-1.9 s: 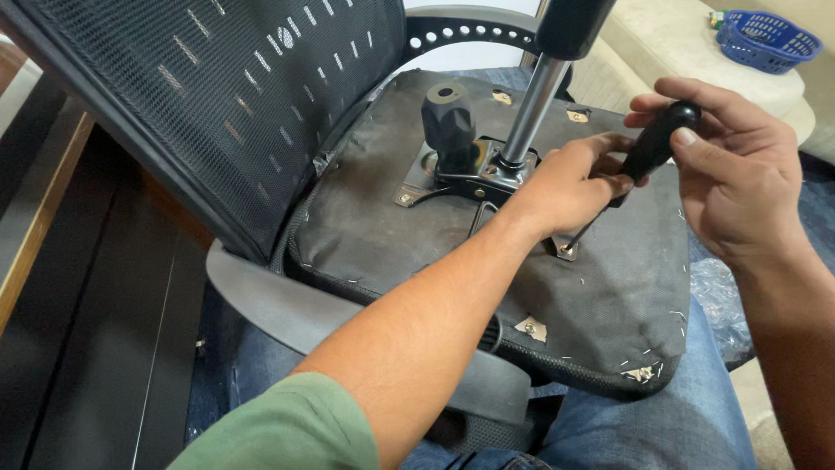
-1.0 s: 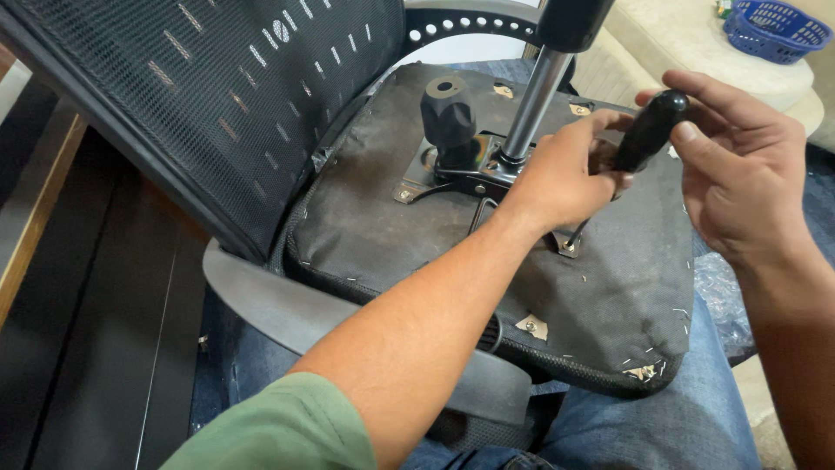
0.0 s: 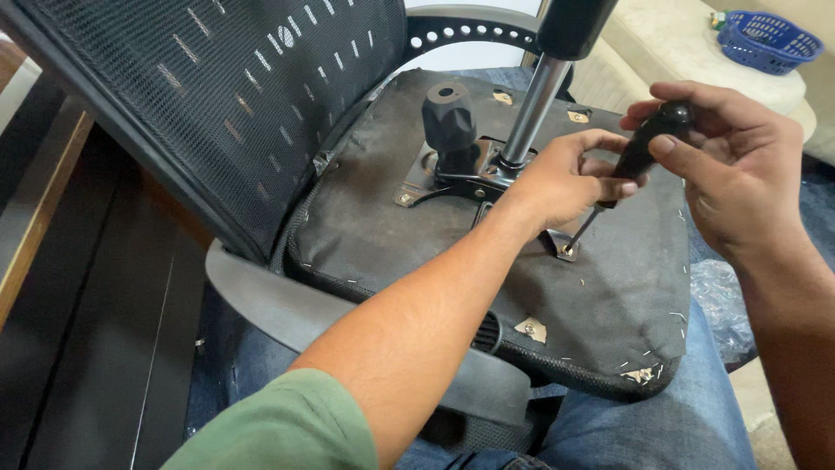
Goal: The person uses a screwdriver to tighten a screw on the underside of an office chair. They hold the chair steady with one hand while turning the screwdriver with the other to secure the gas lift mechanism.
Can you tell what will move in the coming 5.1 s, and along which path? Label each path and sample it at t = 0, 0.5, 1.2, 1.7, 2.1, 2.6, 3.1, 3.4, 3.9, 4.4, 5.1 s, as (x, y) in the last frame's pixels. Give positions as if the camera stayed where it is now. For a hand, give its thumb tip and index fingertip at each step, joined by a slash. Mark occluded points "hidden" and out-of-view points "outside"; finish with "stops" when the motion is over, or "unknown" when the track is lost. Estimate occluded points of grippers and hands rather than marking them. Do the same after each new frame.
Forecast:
left hand: (634, 188)/(634, 149) (650, 200)/(632, 153) (652, 199)/(640, 137) (643, 193)/(618, 160) (644, 189)/(642, 151) (640, 183)/(627, 140) (651, 195)/(630, 146) (643, 183)/(632, 141) (653, 183)/(642, 133) (638, 185)/(631, 142) (647, 188)/(625, 150)
right hand: (654, 144)/(658, 92) (629, 149)/(653, 106) (653, 145)/(652, 96) (648, 141)/(655, 107) (659, 143)/(653, 106) (658, 134)/(661, 89) (641, 138)/(653, 95) (639, 143)/(654, 90) (656, 139)/(651, 84) (642, 143)/(649, 92) (647, 141)/(673, 92)

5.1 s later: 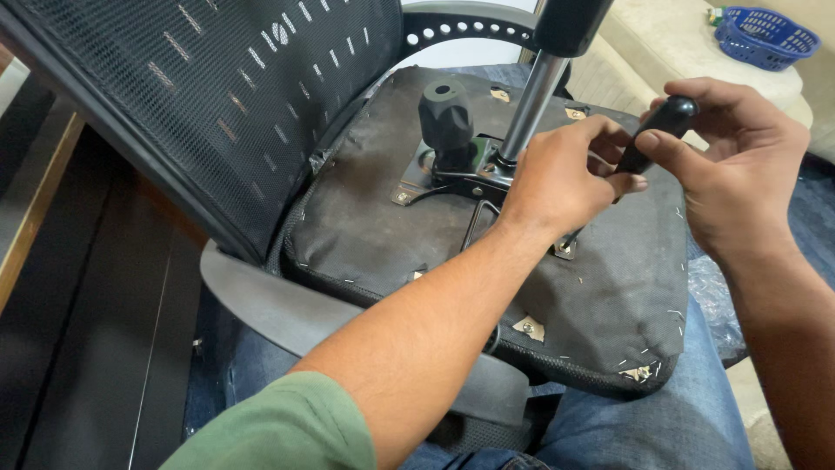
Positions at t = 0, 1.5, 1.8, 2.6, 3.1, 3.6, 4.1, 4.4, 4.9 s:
left hand: (644, 187)/(622, 148) (627, 182)/(637, 138) (647, 196)/(631, 153) (634, 187)/(636, 136) (630, 186)/(629, 133) (632, 187)/(639, 145) (630, 180)/(636, 144) (642, 197)/(640, 157) (631, 191)/(634, 147)
right hand: (644, 140)/(671, 90) (666, 141)/(667, 87) (630, 144)/(653, 104) (664, 138)/(658, 91) (664, 138)/(664, 92) (647, 144)/(667, 99) (681, 140)/(677, 90) (662, 138)/(673, 93) (671, 135)/(665, 94)

